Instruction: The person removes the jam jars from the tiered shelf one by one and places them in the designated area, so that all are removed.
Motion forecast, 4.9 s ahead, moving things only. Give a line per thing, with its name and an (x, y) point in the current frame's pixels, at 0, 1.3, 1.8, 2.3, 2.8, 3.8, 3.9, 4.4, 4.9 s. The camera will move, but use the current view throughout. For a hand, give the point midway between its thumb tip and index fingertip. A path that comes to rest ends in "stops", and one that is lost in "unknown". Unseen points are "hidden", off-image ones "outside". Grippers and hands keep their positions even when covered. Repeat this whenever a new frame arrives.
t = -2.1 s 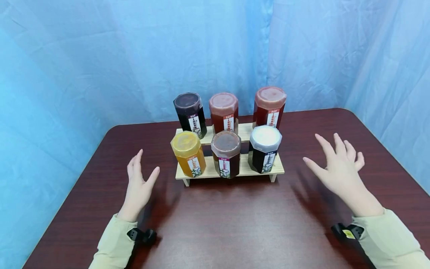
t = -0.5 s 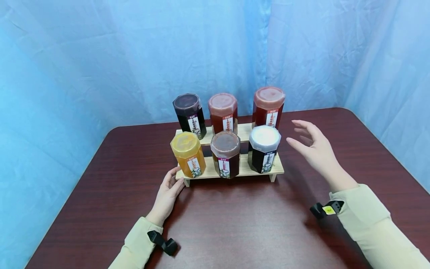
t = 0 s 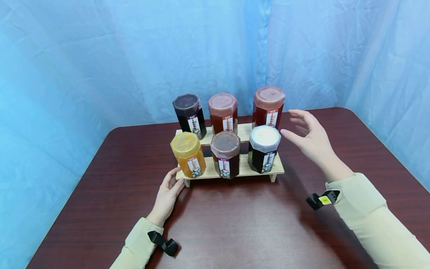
red jam jar with pink lid: (268, 107) (268, 107) (268, 107) (268, 107) (268, 107) (268, 108) (268, 108) (271, 108) (283, 111)
right hand: (288, 120) (278, 104) (273, 104) (270, 105) (269, 105) (269, 105) (269, 105) (271, 105) (285, 104)

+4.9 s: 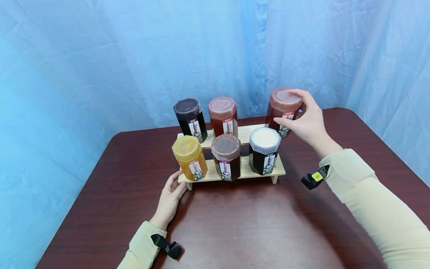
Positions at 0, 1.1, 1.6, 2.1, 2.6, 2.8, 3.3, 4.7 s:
red jam jar with pink lid: (283, 113) (302, 123) (308, 132) (317, 138) (326, 141) (329, 141) (335, 142) (349, 140)
right hand: (284, 105) (305, 114) (310, 122) (318, 128) (328, 130) (330, 130) (337, 132) (353, 130)

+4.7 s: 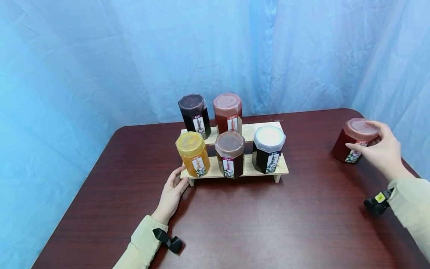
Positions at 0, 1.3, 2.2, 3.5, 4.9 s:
right hand: (358, 131) (360, 134) (370, 137) (331, 143) (283, 108)

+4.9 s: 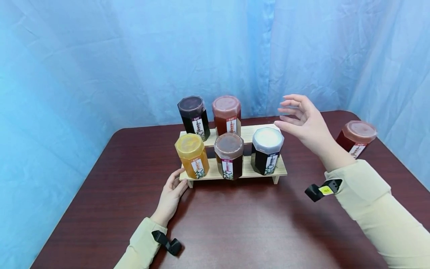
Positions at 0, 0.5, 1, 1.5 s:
right hand: (281, 110) (266, 106) (247, 109) (235, 114)

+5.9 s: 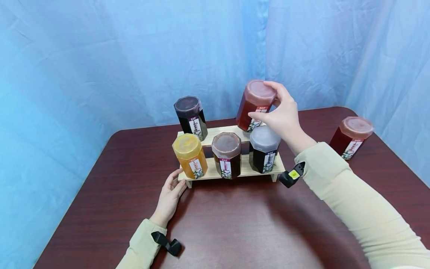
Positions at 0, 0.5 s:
red jam jar with pink lid: (255, 106) (268, 108)
right hand: (259, 99) (271, 100)

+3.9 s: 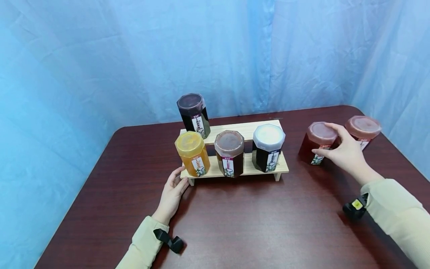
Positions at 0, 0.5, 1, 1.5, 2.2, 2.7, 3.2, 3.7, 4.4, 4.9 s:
red jam jar with pink lid: (317, 144) (317, 143) (318, 143) (321, 142) (325, 139) stops
right hand: (321, 136) (322, 138) (324, 137) (327, 136) (331, 134) (331, 134) (331, 134) (332, 133) (332, 133) (336, 137)

